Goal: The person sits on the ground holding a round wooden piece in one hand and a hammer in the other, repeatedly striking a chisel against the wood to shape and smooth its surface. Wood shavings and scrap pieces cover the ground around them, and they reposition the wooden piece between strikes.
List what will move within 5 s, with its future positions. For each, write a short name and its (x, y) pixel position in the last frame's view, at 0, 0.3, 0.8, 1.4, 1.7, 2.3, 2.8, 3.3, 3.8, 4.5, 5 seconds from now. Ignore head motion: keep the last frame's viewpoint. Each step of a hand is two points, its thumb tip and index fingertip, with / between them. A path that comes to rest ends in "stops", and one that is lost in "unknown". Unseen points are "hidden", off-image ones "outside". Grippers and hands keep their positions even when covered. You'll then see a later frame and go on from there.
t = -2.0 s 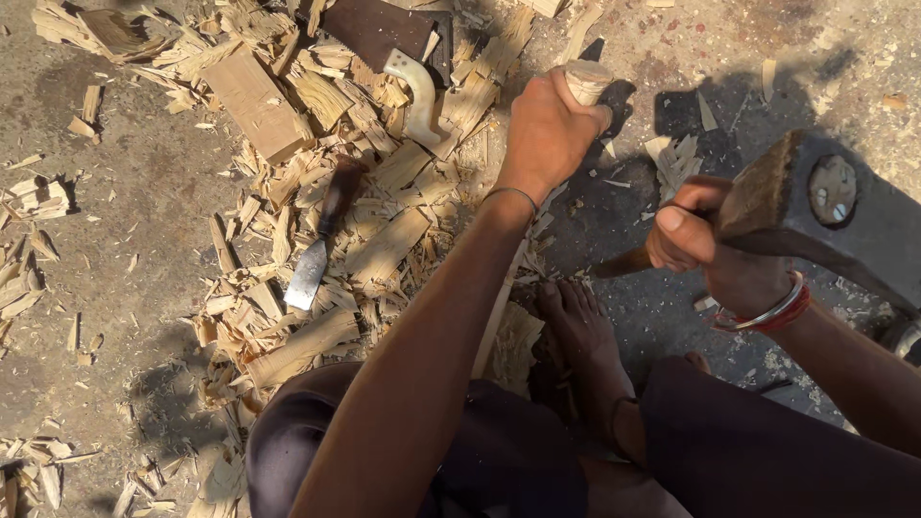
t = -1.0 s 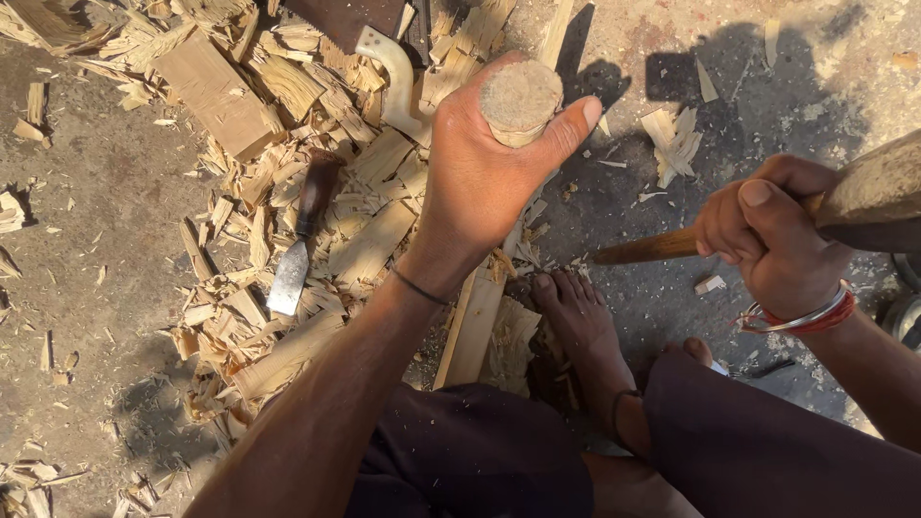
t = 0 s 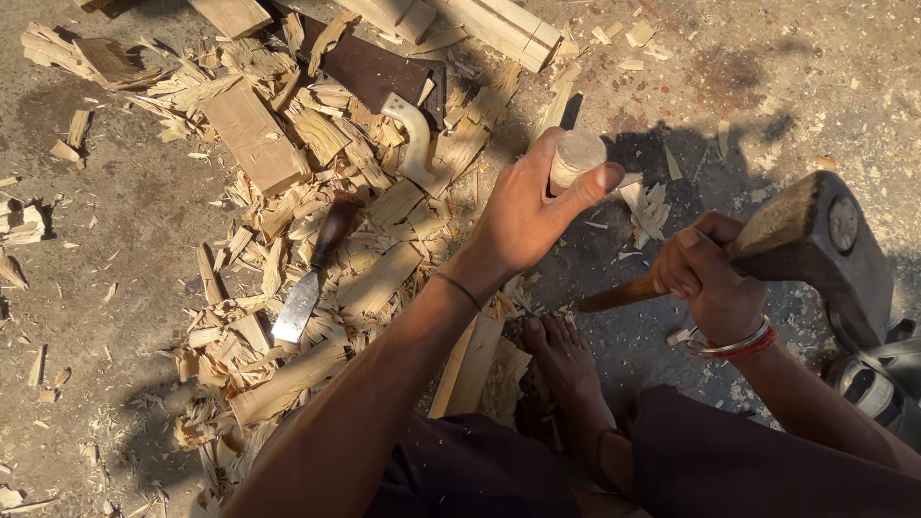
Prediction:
adze-style hammer with wooden handle: (766, 248) (763, 257) (776, 254) (761, 243) (747, 252) (755, 249) (754, 254) (770, 241) (796, 260) (775, 253) (750, 261)
narrow chisel with pale wooden handle: (564, 184) (539, 209) (549, 176) (547, 177) (539, 173) (527, 178) (526, 173) (540, 174) (562, 161) (552, 186) (560, 182)
left hand: (607, 170)/(585, 147) (584, 201)/(556, 178) (590, 164)/(582, 168) (580, 153)/(565, 147) (577, 141)/(561, 145) (577, 124)/(552, 144) (585, 128)/(570, 143) (598, 143)/(583, 151) (622, 119)/(599, 157) (597, 162)/(583, 160) (598, 155)/(578, 144)
right hand: (689, 233)/(696, 265) (683, 237)/(695, 274) (694, 235)/(707, 272) (681, 228)/(696, 263) (673, 240)/(690, 271) (681, 235)/(695, 268) (679, 242)/(690, 271) (698, 228)/(703, 260) (728, 242)/(731, 278) (727, 235)/(729, 261) (704, 235)/(706, 262)

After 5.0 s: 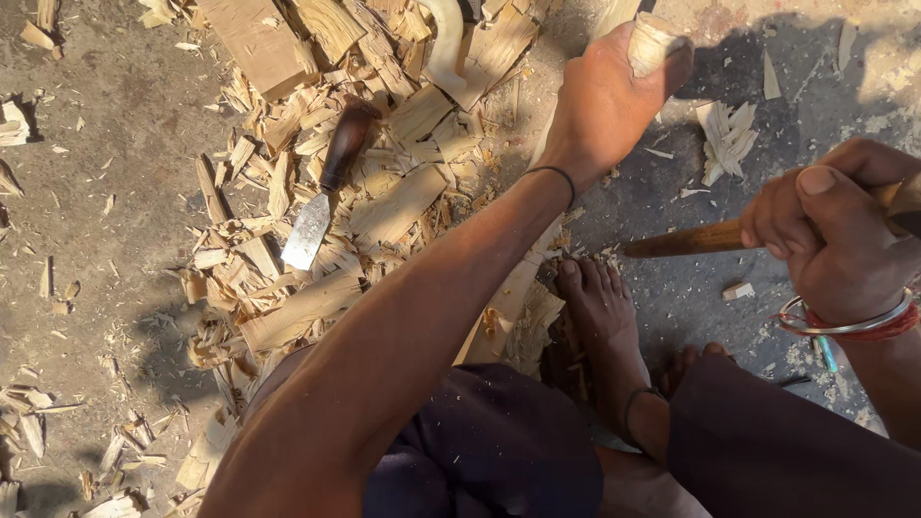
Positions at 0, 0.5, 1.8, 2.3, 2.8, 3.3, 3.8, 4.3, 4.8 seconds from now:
adze-style hammer with wooden handle: (885, 204) (902, 191) outside (912, 207) (915, 216) (920, 219) outside outside (874, 206)
narrow chisel with pale wooden handle: (627, 89) (648, 93) (594, 80) (674, 61) (636, 96) (634, 66) (498, 133) (498, 158) (498, 158)
left hand: (686, 52)/(659, 37) (685, 78)/(661, 43) (667, 42)/(642, 67) (743, 43)/(704, 45) (715, 74)/(695, 46) (715, 5)/(675, 58) (532, 113)/(505, 101) (535, 268)/(499, 260) (368, 156)/(341, 122)
right hand: (822, 166)/(816, 202) (830, 163)/(829, 200) (833, 171)/(822, 215) (821, 175)/(815, 222) (844, 179)/(831, 212) (827, 184)/(825, 225) (850, 166)/(845, 204) (832, 167)/(826, 220) (820, 171)/(817, 225)

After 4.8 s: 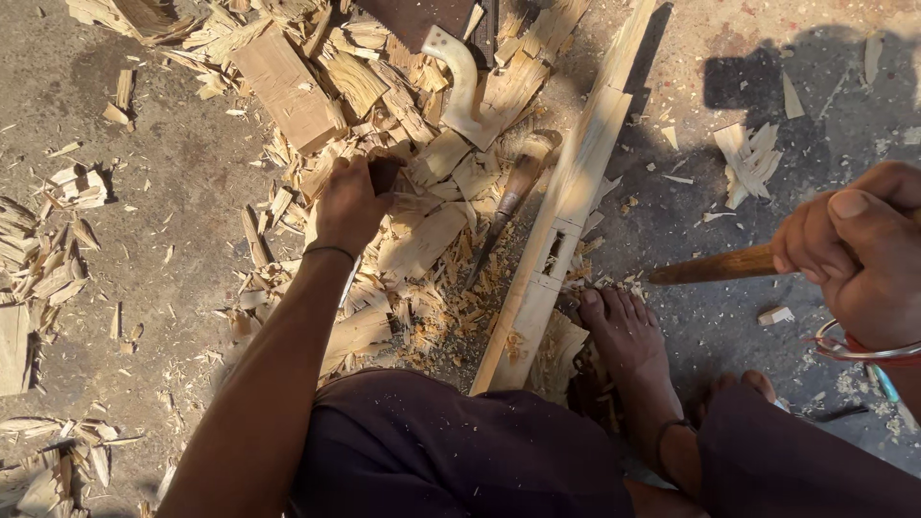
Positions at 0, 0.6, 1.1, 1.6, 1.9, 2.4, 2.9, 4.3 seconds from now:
adze-style hammer with wooden handle: (904, 226) outside outside outside outside outside outside (776, 134)
wide chisel with dark reddish handle: (368, 216) (572, 147) (581, 157) (592, 166) (595, 166) (597, 168) (640, 180) (615, 225)
left hand: (395, 196)/(369, 168) (663, 5)/(611, 54) (641, 112)/(608, 141) (650, 128)/(604, 170) (655, 131)/(616, 154) (654, 135)/(616, 162) (695, 168)/(657, 148) (667, 229)/(654, 210)
right hand: (841, 192)/(845, 246) (827, 201)/(827, 243) (828, 192)/(832, 233) (833, 198)/(835, 238) (832, 198)/(831, 244) (831, 204)/(829, 249) (822, 215)/(821, 257) (706, 260)/(704, 211)

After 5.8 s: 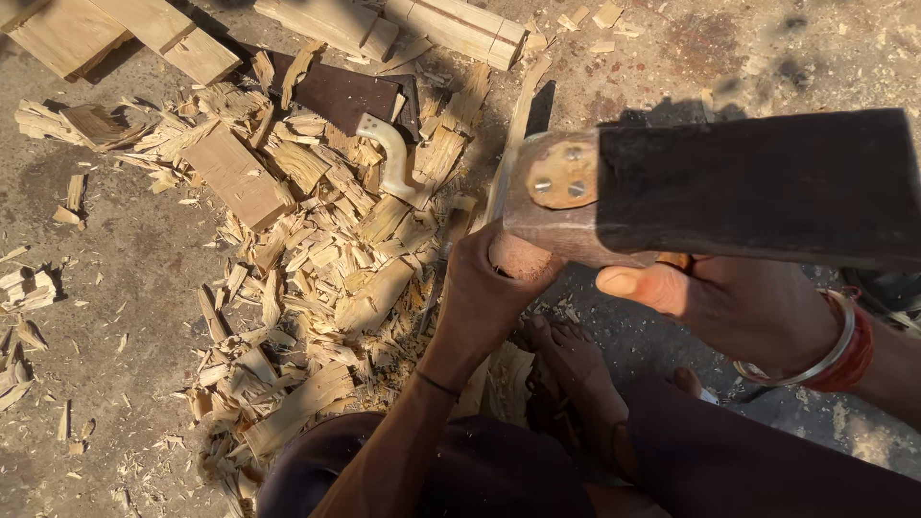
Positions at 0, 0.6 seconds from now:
adze-style hammer with wooden handle: (669, 201) (735, 273)
wide chisel with dark reddish handle: (518, 265) (516, 239)
left hand: (568, 265)/(539, 235) (580, 221)/(538, 250)
right hand: (574, 309)/(568, 274) (614, 283)/(654, 304)

